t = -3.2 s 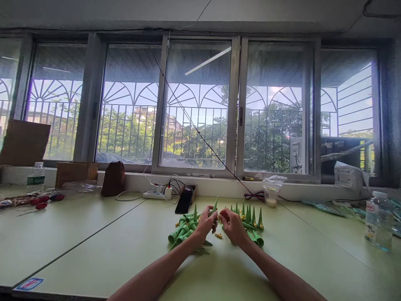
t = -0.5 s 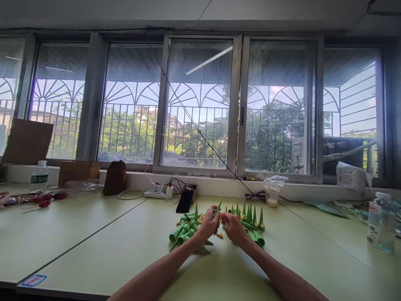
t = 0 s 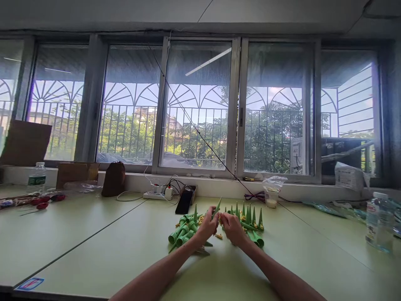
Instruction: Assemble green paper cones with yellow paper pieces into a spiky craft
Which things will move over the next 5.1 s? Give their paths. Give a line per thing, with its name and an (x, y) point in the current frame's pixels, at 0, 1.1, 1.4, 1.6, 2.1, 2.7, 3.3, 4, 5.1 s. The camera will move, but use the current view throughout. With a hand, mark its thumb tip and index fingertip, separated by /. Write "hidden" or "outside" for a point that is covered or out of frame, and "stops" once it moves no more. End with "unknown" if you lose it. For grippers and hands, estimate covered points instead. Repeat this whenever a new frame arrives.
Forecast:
green paper cone with yellow trim: (217, 208) (216, 209) (217, 208) (217, 208) (217, 209) (218, 210) (218, 210) (220, 218) (216, 218)
left hand: (222, 212)/(220, 212) (221, 211)/(220, 212) (221, 211)/(220, 212) (221, 211)/(220, 212) (221, 211)/(219, 212) (223, 213)/(222, 217) (223, 214)/(221, 218) (220, 222)/(216, 228) (216, 225)/(215, 225)
right hand: (221, 213)/(222, 225) (223, 214)/(222, 224) (223, 214)/(222, 224) (223, 214)/(222, 224) (222, 212)/(223, 225) (222, 213)/(222, 221) (222, 214)/(223, 223) (226, 210)/(225, 216) (224, 224)/(223, 224)

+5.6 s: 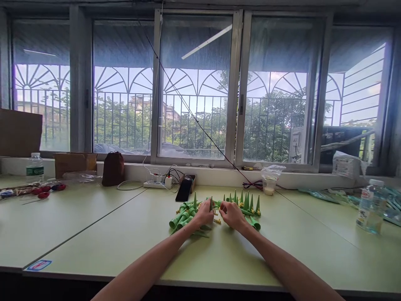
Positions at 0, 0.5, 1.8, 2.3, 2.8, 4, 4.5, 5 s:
left hand: (211, 211)/(214, 207) (216, 197)/(212, 191) unknown

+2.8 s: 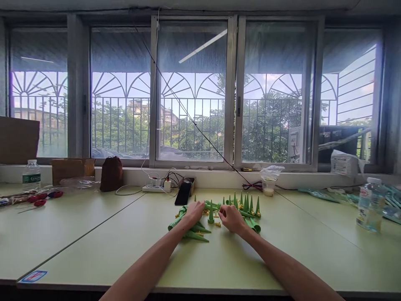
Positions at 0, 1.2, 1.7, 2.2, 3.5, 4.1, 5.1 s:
green paper cone with yellow trim: (211, 215) (211, 215) (211, 215) (211, 215) (211, 215) (207, 202) (207, 201)
right hand: (220, 213)/(220, 217) (219, 213)/(219, 217) (219, 214)/(219, 218) (220, 212)/(218, 216) (229, 194)/(228, 197) (224, 199)/(222, 202) (217, 207)/(213, 210)

